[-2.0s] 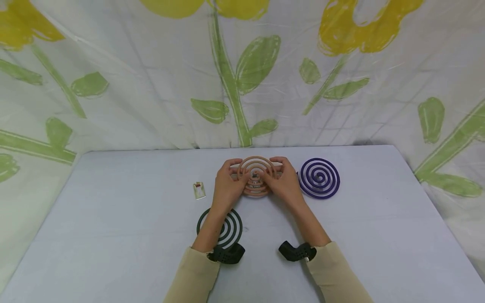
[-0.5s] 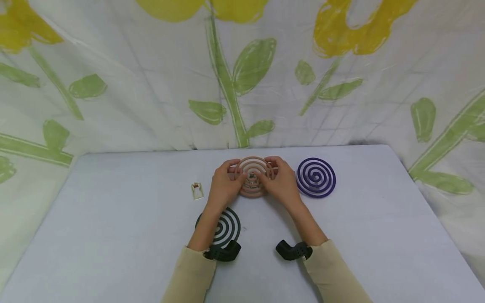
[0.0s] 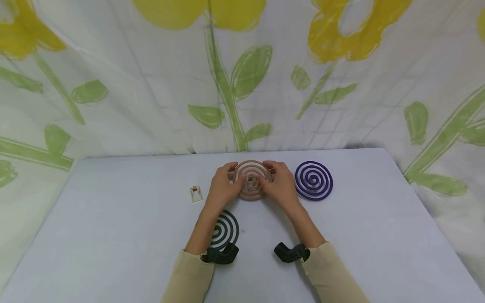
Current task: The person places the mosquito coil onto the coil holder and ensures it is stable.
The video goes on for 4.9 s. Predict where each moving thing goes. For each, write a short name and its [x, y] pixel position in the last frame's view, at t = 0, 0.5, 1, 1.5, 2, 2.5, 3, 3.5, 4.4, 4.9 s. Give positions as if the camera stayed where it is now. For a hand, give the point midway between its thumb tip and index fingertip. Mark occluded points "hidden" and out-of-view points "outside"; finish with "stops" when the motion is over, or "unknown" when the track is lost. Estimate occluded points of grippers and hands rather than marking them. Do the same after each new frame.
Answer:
left hand: [238, 169] [235, 167] [237, 162] [231, 169] [209, 195] [197, 214] [202, 228] [202, 233] stops
right hand: [257, 170] [259, 166] [260, 163] [254, 164] [238, 183] [219, 217] [219, 224] [222, 226] [224, 230] [224, 230]

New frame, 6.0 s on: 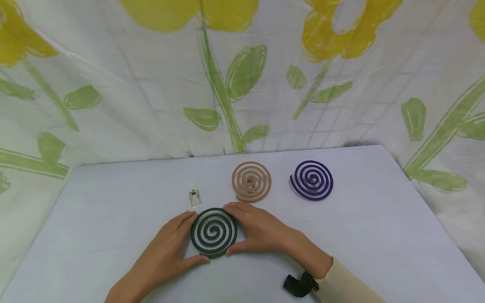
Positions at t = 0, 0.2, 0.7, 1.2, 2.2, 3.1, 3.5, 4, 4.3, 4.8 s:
dark green mosquito coil: [214, 231] [213, 228] [210, 225] [210, 222] [203, 215] [194, 196] [194, 189] [190, 186] stops
left hand: [200, 236] [199, 233] [196, 230] [196, 225] [185, 213] [178, 193] [177, 184] [175, 180] stops
right hand: [222, 230] [221, 228] [219, 225] [220, 220] [209, 206] [201, 188] [200, 179] [192, 174] stops

